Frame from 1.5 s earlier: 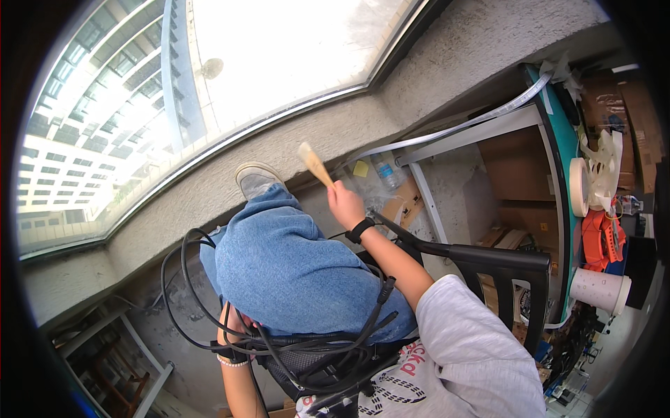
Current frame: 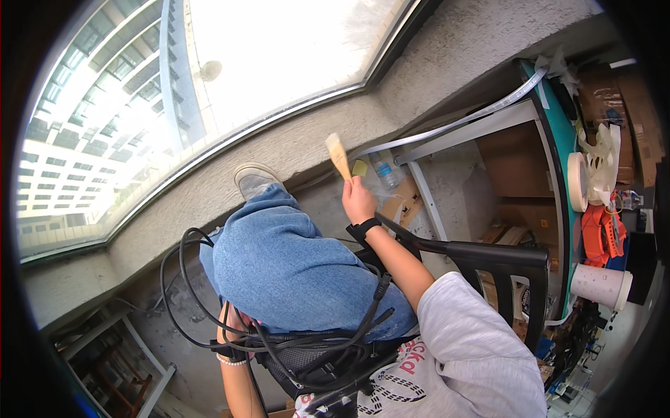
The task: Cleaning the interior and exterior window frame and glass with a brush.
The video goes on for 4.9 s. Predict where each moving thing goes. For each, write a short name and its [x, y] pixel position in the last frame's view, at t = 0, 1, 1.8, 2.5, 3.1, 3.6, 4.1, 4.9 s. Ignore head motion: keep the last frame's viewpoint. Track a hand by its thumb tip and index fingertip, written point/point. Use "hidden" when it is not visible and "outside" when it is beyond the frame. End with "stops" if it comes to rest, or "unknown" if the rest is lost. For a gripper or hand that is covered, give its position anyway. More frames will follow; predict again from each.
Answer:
wooden-handled flat brush: [339, 159] [358, 157] [318, 172] [321, 173] [321, 175] [327, 171] [352, 161] [327, 169]
right hand: [347, 183]/[353, 185] [360, 182]/[365, 182] [335, 194]/[339, 193] [340, 193]/[344, 194] [339, 193]/[344, 192] [346, 189]/[351, 189] [359, 183]/[363, 185] [341, 191]/[345, 190]

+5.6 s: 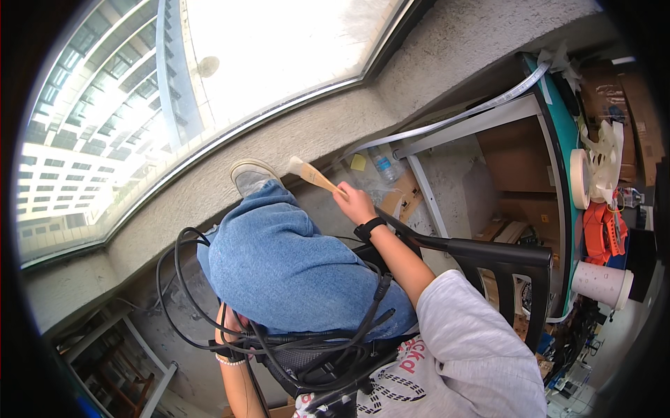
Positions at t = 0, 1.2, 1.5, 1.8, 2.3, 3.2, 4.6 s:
wooden-handled flat brush: [313, 176] [339, 157] [329, 165] [330, 166] [330, 164] [320, 166] hidden
right hand: [335, 193]/[340, 192] [352, 181]/[355, 181] [348, 183]/[352, 184] [350, 185]/[354, 188] [349, 185]/[354, 188] [340, 188]/[344, 189] unknown

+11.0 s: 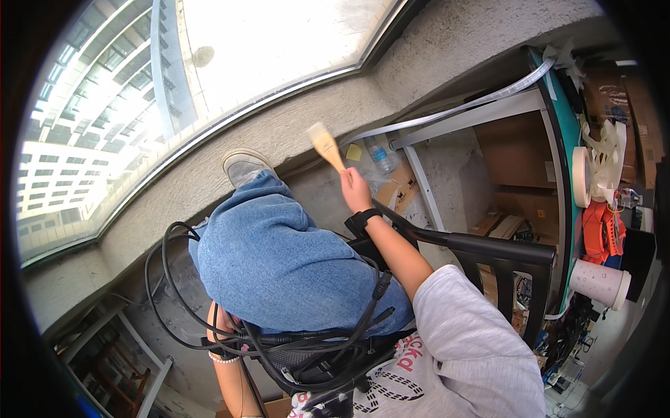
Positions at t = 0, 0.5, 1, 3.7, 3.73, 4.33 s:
wooden-handled flat brush: [328, 148] [308, 161] [337, 143] [169, 199] [171, 199] [184, 217]
right hand: [341, 173]/[344, 177] [331, 180]/[335, 183] [348, 169]/[351, 171] [208, 336]/[201, 326] [204, 336]/[200, 325] [211, 306]/[206, 304]

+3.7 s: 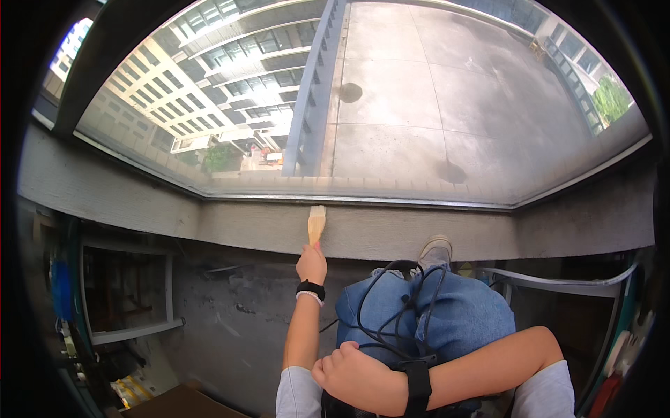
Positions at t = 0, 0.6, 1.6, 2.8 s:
wooden-handled flat brush: [315, 228] [316, 249] [337, 220] [363, 265]
left hand: [318, 243]/[311, 251] [319, 263]/[310, 271] [338, 230]/[333, 243] [349, 299]/[344, 306]
right hand: [335, 378]/[334, 368] [338, 352]/[336, 349] [338, 357]/[334, 348] [339, 344]/[333, 333]

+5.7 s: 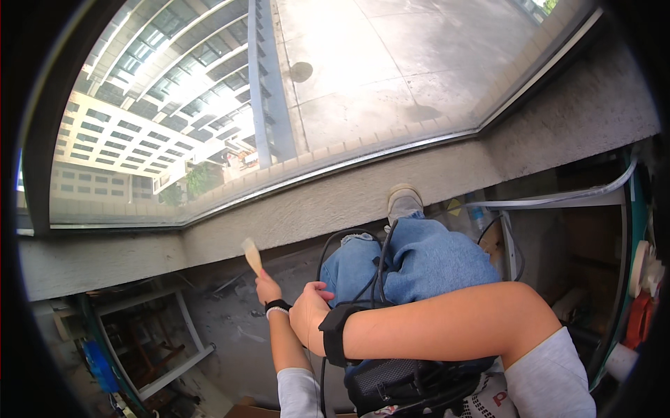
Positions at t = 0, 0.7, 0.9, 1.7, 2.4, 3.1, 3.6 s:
wooden-handled flat brush: [253, 259] [299, 236] [269, 244] [264, 232] [283, 249] [251, 286] [333, 280]
left hand: [270, 275]/[269, 276] [299, 260]/[301, 263] [277, 266]/[277, 270] [269, 253]/[268, 262] [285, 271]/[291, 281] [271, 308]/[279, 316] [321, 285]/[329, 287]

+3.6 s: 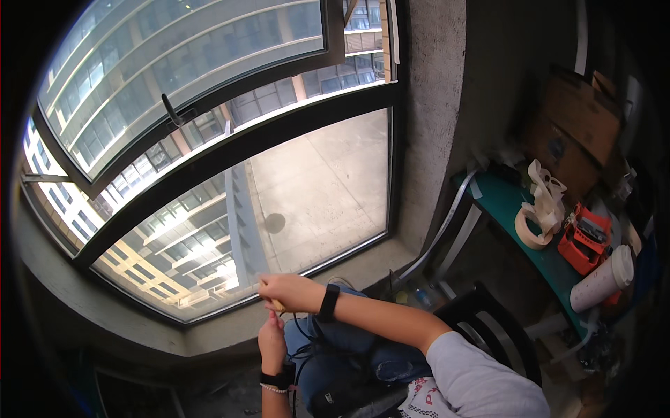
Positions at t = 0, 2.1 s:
wooden-handled flat brush: [275, 304] [356, 162]
left hand: [274, 318]/[282, 327] [309, 329]/[314, 342]
right hand: [265, 303]/[270, 298] [362, 180]/[359, 172]

